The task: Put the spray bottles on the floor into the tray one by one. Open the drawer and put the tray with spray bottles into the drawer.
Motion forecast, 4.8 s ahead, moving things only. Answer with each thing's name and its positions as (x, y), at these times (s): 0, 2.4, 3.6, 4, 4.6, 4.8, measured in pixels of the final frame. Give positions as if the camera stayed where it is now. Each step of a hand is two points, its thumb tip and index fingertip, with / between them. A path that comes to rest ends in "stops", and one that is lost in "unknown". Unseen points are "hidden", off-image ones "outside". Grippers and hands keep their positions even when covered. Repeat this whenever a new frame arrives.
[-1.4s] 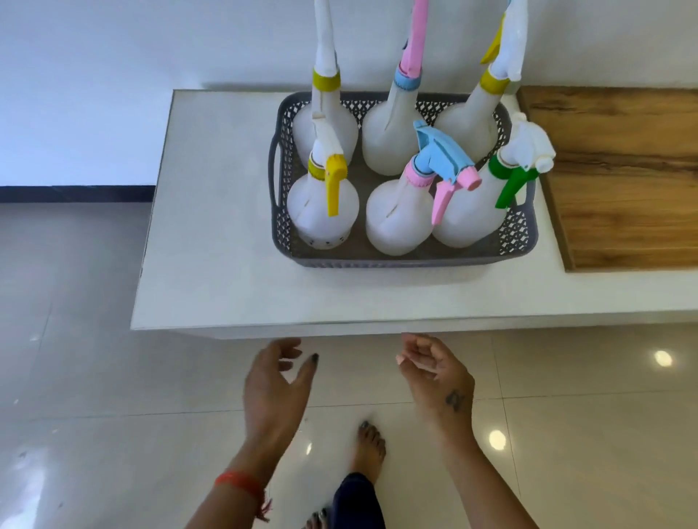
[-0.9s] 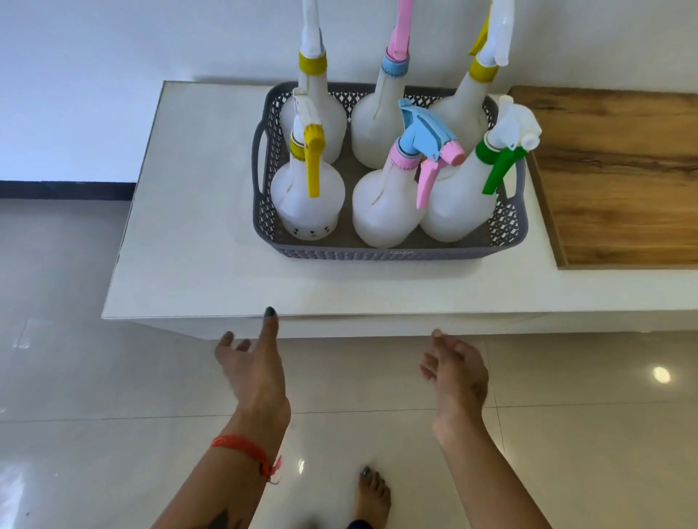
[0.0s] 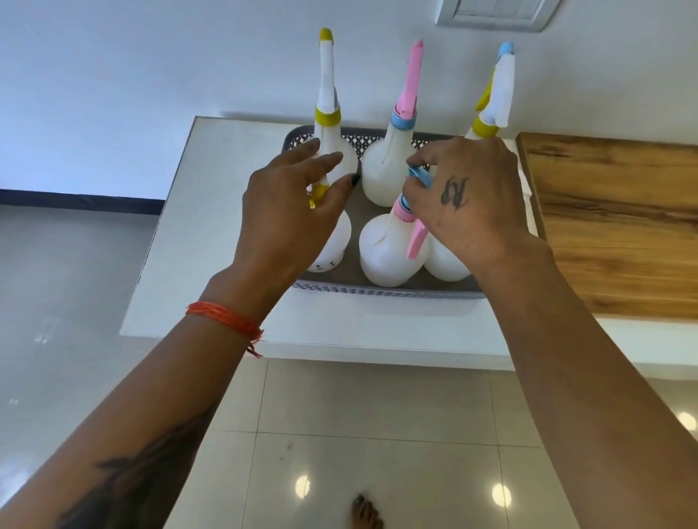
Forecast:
white drawer: (365, 357) (344, 321) hidden (338, 466) stops
spray bottle with blue head and pink trigger: (397, 238) hidden hidden hidden (406, 274) (406, 274)
left hand: (349, 171)/(337, 145) (273, 358)/(307, 363) unknown
right hand: (407, 163)/(414, 150) (417, 368)/(385, 354) unknown

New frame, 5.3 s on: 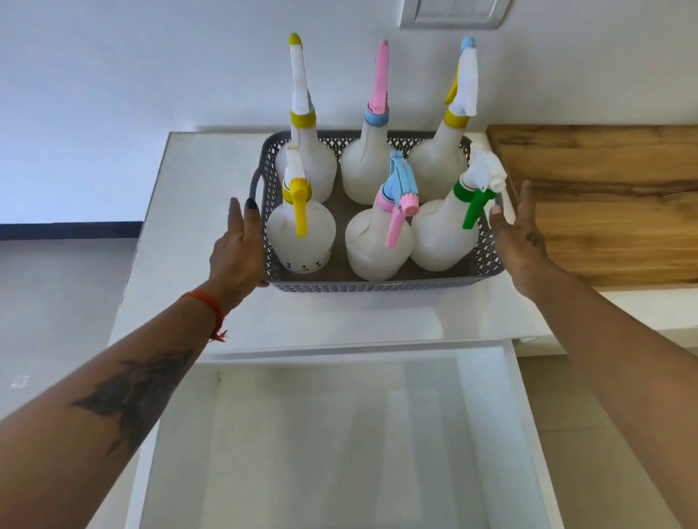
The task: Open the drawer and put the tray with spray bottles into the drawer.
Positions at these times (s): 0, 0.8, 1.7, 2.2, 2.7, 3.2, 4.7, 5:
grey plastic tray with spray bottles: (377, 216) (372, 234) (343, 477) (350, 467) (345, 449) stops
white drawer: (340, 447) (340, 447) (340, 447) (340, 447) (340, 447) (340, 447) (346, 482) (345, 433)
left hand: (250, 201)/(237, 193) (225, 271)/(239, 264) outside outside/(240, 522) (254, 507)/(251, 497) (222, 518)/(217, 486) outside/(290, 526) (327, 484)/(291, 441)
right hand: (493, 204)/(521, 180) (509, 262)/(505, 242) outside (460, 510)/(455, 505) (441, 491)/(437, 485) (454, 486)/(457, 457) outside/(377, 506) (356, 473)/(374, 425)

